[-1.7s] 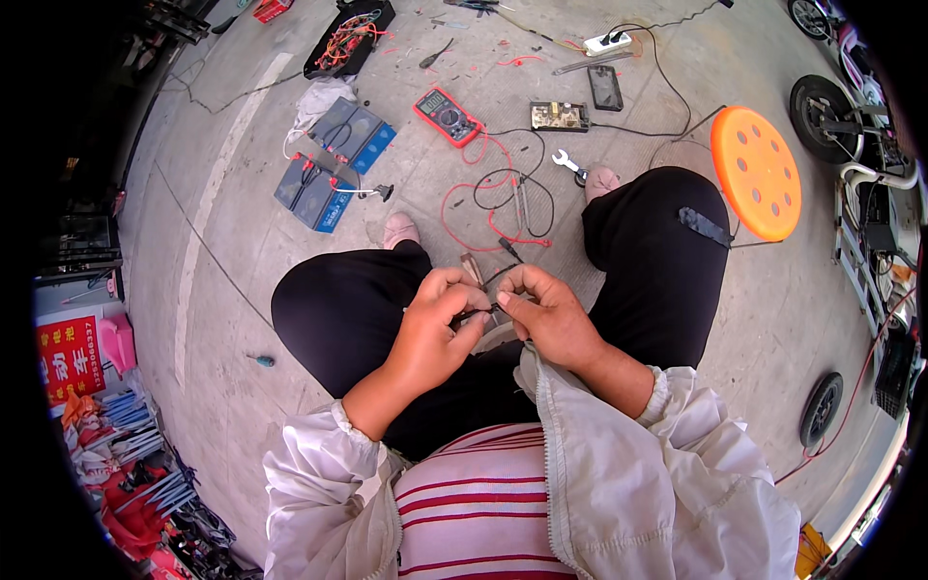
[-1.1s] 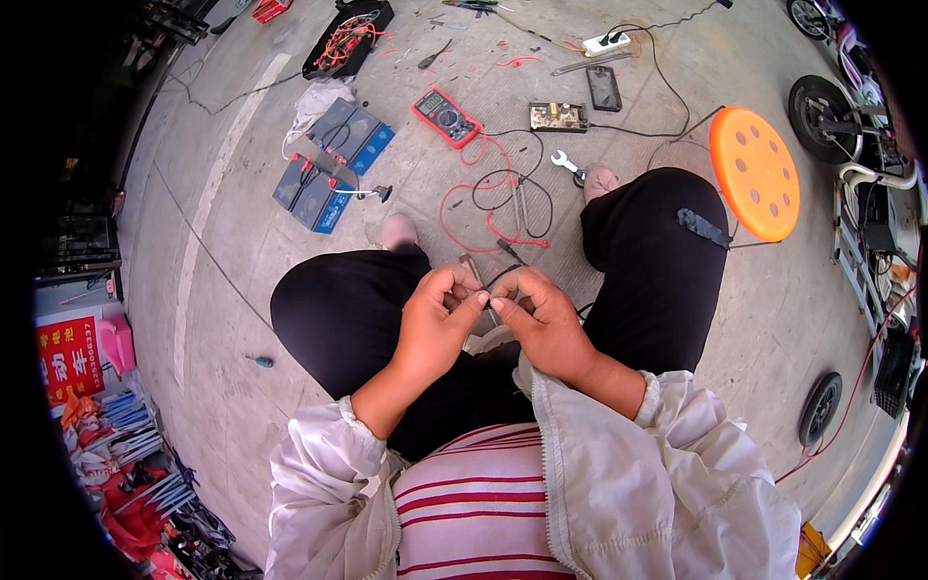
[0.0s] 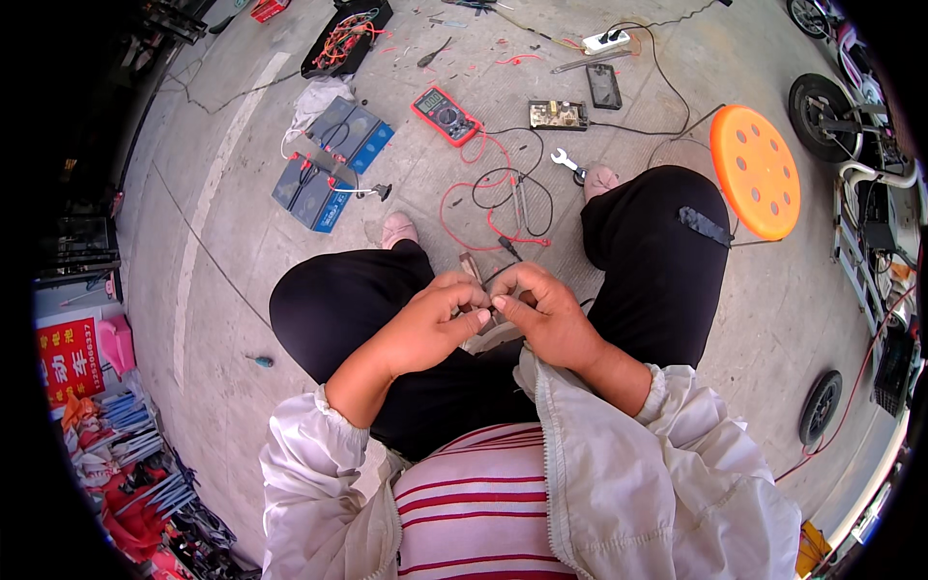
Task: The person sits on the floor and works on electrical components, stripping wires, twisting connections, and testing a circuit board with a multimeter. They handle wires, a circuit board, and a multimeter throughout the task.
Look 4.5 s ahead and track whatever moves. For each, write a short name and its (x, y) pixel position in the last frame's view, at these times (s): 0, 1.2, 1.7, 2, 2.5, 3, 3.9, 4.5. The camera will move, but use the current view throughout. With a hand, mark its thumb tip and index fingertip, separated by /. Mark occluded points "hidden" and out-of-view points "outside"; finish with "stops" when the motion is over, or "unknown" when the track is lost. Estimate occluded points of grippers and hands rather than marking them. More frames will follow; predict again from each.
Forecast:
black power cable with connector: (490, 306) (500, 288) (493, 310) (493, 307) (498, 290) (495, 306) (490, 333) (492, 319)
left hand: (485, 322)/(484, 311) (487, 306)/(493, 288) (491, 321)/(488, 312) (494, 320)/(486, 315) (495, 306)/(487, 275) (500, 315)/(505, 310) (488, 347)/(487, 340) (497, 332)/(490, 321)
right hand: (499, 304)/(498, 298) (505, 290)/(507, 288) (506, 308)/(503, 300) (503, 309)/(500, 303) (520, 284)/(520, 284) (510, 310)/(506, 298) (517, 342)/(497, 332) (521, 323)/(504, 312)

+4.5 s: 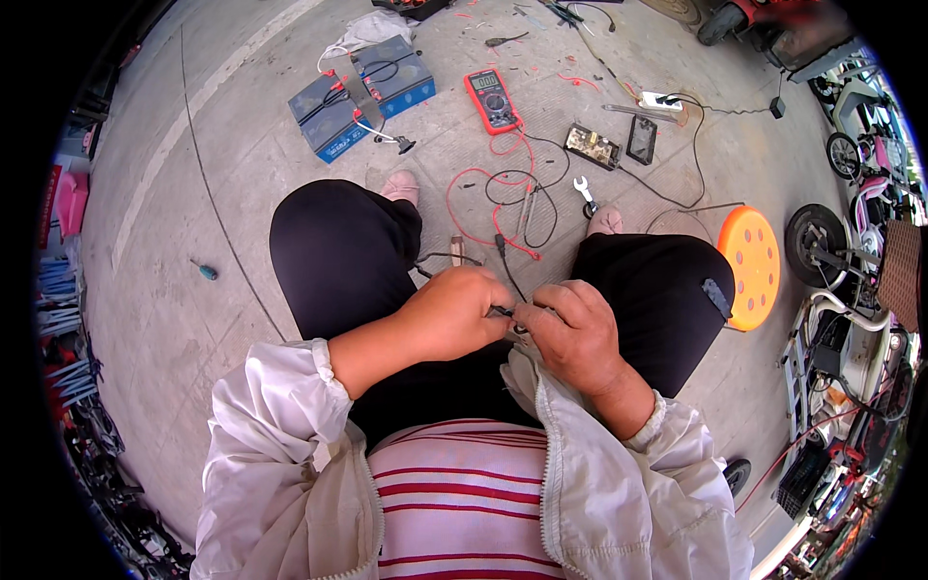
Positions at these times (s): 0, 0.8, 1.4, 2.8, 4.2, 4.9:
left hand: (505, 327)/(500, 314) (506, 323)/(508, 309) (506, 327)/(502, 317) (509, 325)/(509, 317) (508, 329)/(511, 314) (508, 308)/(518, 288)
right hand: (534, 326)/(527, 311) (525, 313)/(533, 314) (525, 329)/(525, 298) (524, 330)/(523, 329) (533, 320)/(534, 311) (514, 321)/(522, 294)

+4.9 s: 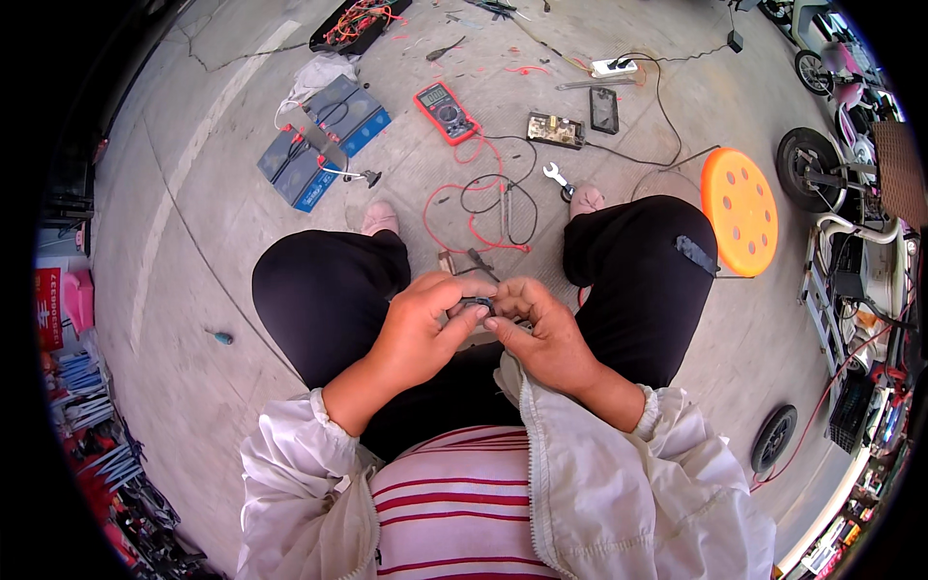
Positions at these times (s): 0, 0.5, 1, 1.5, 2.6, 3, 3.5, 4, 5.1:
black power cable with connector: (481, 303) (487, 313) (493, 305) (490, 313) (504, 322) (495, 319) (497, 314) (484, 281) (474, 272)
strip of black electrical tape: (696, 254) (696, 254) (696, 254) (696, 254) (696, 254) (694, 252) (701, 258) (518, 313) (502, 298)
left hand: (479, 315)/(484, 293) (474, 316)/(475, 307) (482, 319)/(484, 296) (484, 321)/(484, 298) (474, 326)/(467, 327) (485, 311)/(496, 331) (480, 314)/(501, 318) (506, 306)/(504, 269) (464, 285)/(476, 267)
right hand: (492, 326)/(494, 298) (500, 323)/(497, 293) (512, 315)/(507, 282) (507, 326)/(502, 300) (596, 309)/(606, 287) (706, 265)/(717, 244) (696, 271)/(710, 266) (527, 326)/(538, 303) (506, 302)/(504, 304)

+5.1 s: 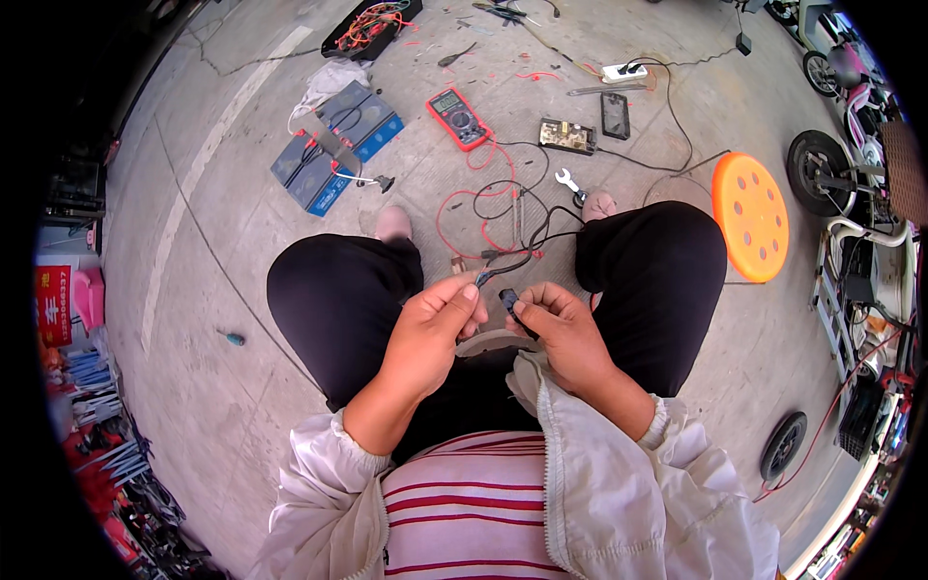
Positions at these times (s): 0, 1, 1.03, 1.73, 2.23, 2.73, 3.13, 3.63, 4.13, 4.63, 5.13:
black power cable with connector: (484, 277) (491, 293) (490, 293) (483, 290) (494, 307) (498, 310) (501, 309) (498, 313) (493, 303) (495, 297) (490, 317)
strip of black electrical tape: (512, 303) (479, 292) (479, 292) (476, 303) (508, 298) (487, 275) (493, 286) (496, 302) (502, 331) (499, 322) (507, 303)
left hand: (474, 290)/(486, 273) (475, 302)/(479, 282) (475, 302)/(479, 283) (464, 289)/(470, 282) (490, 320)/(492, 307) (481, 308)/(478, 304) (486, 310)/(475, 286) (481, 323)/(491, 304) (484, 320)/(487, 320) (490, 306)/(493, 304) (502, 323)/(489, 316)
right hand: (516, 307)/(514, 309) (489, 297)/(486, 291) (489, 297)/(487, 291) (482, 322)/(477, 317) (528, 284)/(515, 298) (504, 323)/(507, 303) (506, 319)/(508, 305) (510, 323)/(513, 310) (527, 316)/(537, 295) (507, 336)/(508, 331) (525, 287)/(523, 307)

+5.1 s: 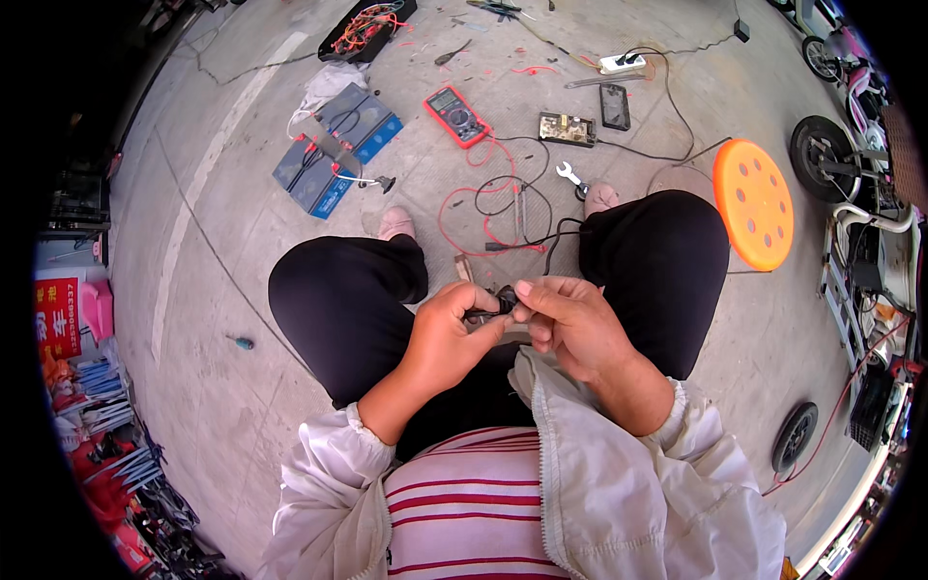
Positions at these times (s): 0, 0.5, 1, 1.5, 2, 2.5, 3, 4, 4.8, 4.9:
black power cable with connector: (490, 313) (501, 302) (482, 302) (490, 296) (494, 301) (493, 300) (485, 297) (496, 300) stops
strip of black electrical tape: (506, 299) (486, 280) (485, 300) (496, 316) (491, 313) (480, 290) (486, 286) (492, 305) (499, 297) (496, 298)
left hand: (503, 319)/(489, 312) (483, 300)/(481, 304) (478, 308)/(476, 277) (477, 318)/(490, 307) (486, 323)/(481, 315) (470, 278)/(465, 283) (462, 272)/(454, 246) (490, 316)/(492, 300) (484, 306)/(491, 280) (481, 306)/(488, 287)
right hand: (523, 282)/(522, 302) (510, 316)/(515, 293) (517, 312)/(501, 297) (520, 305)/(501, 307) (513, 304)/(506, 305) (501, 319)/(504, 299) (508, 308)/(509, 297) (514, 305)/(510, 293) stops

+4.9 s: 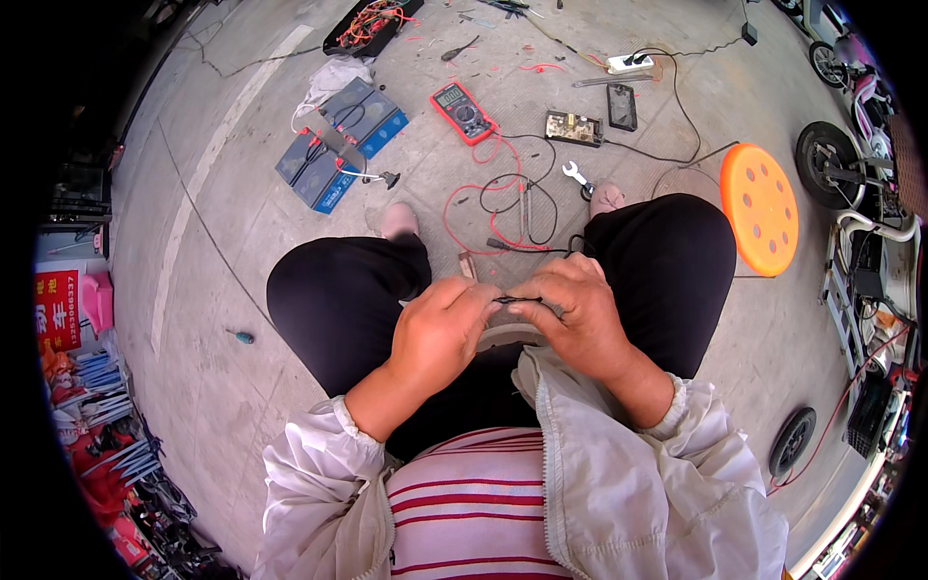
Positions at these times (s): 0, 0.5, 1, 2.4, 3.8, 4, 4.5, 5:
black power cable with connector: (508, 300) (503, 298) (506, 292) (218, 58) (321, 63) (328, 66) (356, 77) (372, 102)
right hand: (521, 311)/(520, 292) (522, 306)/(525, 292) (520, 305)/(517, 285) (562, 218)/(547, 238) (564, 230)/(548, 252) stops

